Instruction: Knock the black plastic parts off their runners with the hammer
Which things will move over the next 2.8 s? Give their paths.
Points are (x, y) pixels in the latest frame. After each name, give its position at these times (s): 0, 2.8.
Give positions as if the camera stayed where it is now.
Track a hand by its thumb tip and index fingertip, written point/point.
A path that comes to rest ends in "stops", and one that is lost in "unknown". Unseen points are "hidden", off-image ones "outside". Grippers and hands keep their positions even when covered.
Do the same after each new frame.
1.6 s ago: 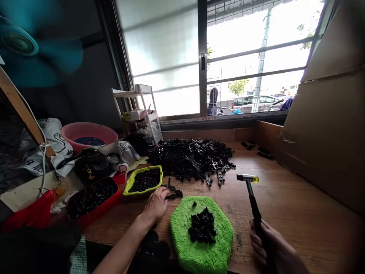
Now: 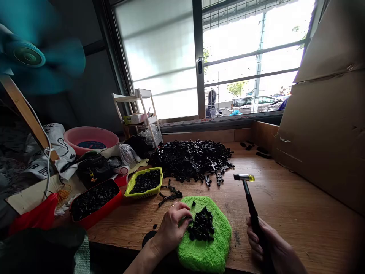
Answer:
small hammer with black handle and yellow tip: (253, 212) (243, 207)
left hand: (190, 219)/(195, 220) (169, 204)/(167, 205)
right hand: (259, 220)/(250, 223) (247, 229)/(248, 217)

